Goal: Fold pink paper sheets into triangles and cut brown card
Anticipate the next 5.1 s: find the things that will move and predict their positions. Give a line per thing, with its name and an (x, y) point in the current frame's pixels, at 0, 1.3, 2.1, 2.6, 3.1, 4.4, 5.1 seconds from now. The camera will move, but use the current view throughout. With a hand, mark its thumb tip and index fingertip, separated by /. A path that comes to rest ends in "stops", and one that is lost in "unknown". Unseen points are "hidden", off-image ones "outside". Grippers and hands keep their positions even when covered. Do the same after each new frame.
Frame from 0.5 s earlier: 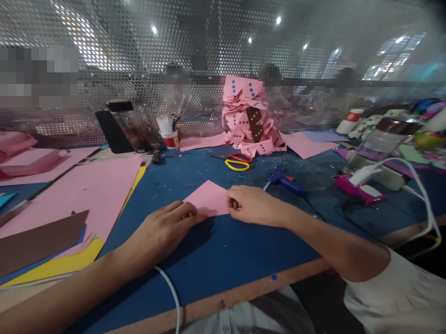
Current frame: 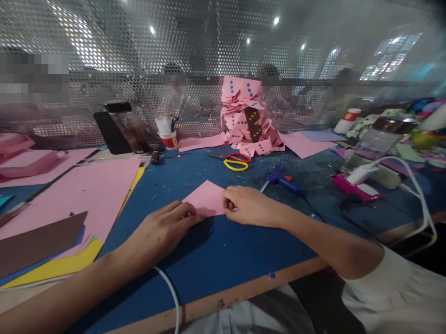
left hand: (192, 222)/(205, 219) (191, 223)/(206, 217) (192, 223)/(207, 217) (192, 222)/(207, 217) (190, 223)/(207, 217) (179, 224)/(187, 225) (168, 226)/(178, 226)
right hand: (231, 209)/(228, 209) (243, 209)/(241, 209) (248, 206)/(246, 207) (252, 205)/(248, 206) (256, 204)/(253, 206) stops

